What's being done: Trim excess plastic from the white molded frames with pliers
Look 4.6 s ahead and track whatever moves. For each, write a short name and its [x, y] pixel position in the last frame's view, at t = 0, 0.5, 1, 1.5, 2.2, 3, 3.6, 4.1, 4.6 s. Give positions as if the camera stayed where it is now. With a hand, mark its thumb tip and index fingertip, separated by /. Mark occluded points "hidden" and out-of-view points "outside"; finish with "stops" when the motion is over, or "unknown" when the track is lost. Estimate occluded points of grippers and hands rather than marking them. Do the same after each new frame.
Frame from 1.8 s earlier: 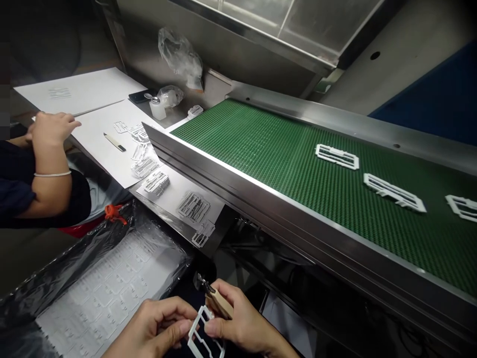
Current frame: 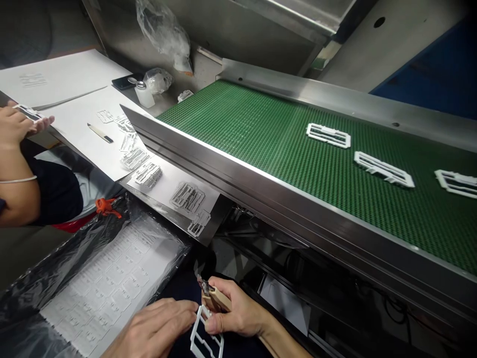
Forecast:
beige-handled cutting pliers: [212, 295] [214, 297] [219, 298] [241, 312] [246, 322] [248, 327] [272, 287] [263, 304] [264, 307]
white molded plastic frame: [206, 336] [209, 338] [212, 340] [211, 344] [219, 343] [224, 347] [227, 329] [219, 323] [221, 323]
left hand: [181, 332]/[202, 320] [189, 339]/[204, 322] [201, 324]/[211, 327] [202, 323]/[206, 330] [217, 317]/[221, 327] [223, 316]/[229, 327] [229, 312]/[235, 288] [218, 283]/[239, 287] [220, 285]/[238, 289]
right hand: [207, 341]/[211, 306] [209, 343]/[211, 307] [214, 341]/[213, 306] [250, 330]/[238, 304] [276, 344]/[249, 296] [272, 333]/[265, 322] [272, 296]/[279, 303] [275, 324]/[261, 294] [279, 322]/[274, 311]

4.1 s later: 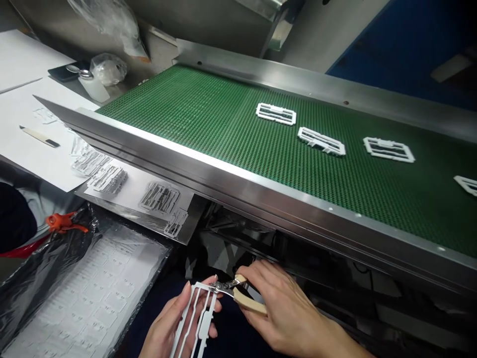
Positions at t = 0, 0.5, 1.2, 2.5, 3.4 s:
beige-handled cutting pliers: [238, 291] [240, 293] [235, 289] [237, 276] [217, 305]
white molded plastic frame: [194, 321] [196, 321] [197, 317] [192, 318] [196, 296]
left hand: [191, 282]/[214, 280] [193, 283]/[214, 281] [195, 278]/[216, 275] [193, 281]/[211, 273] [180, 275]/[181, 266]
right hand: [250, 307]/[237, 281] [255, 304]/[250, 295] [247, 303]/[234, 277] [240, 282]/[237, 274] [216, 324]/[216, 292]

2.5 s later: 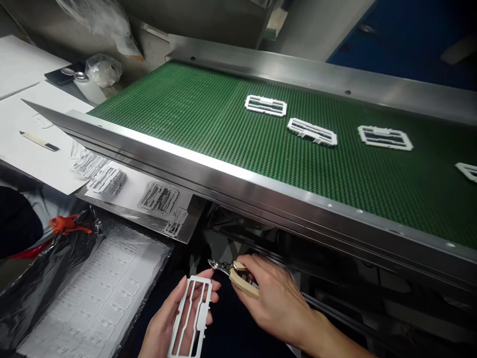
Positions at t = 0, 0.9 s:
beige-handled cutting pliers: [236, 274] [216, 303]
white molded plastic frame: [190, 317] [195, 295]
left hand: [192, 280]/[209, 272] [177, 275]/[180, 265]
right hand: [239, 280]/[236, 272] [215, 323]/[215, 291]

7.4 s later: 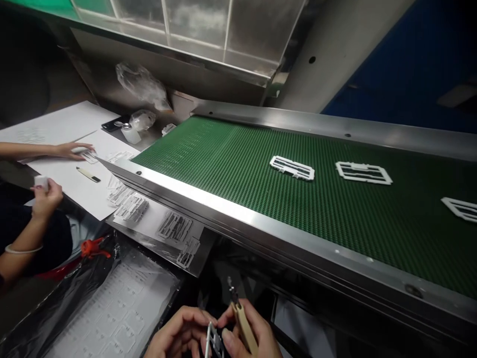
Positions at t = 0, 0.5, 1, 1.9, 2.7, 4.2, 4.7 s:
beige-handled cutting pliers: [241, 316] [225, 341] outside outside outside [264, 344] [261, 341]
white molded plastic frame: [214, 342] outside outside outside outside outside outside
right hand: [217, 340]/[222, 330] outside/[213, 350] outside outside/[255, 344] outside [284, 351]/[279, 349] [279, 354]/[267, 339]

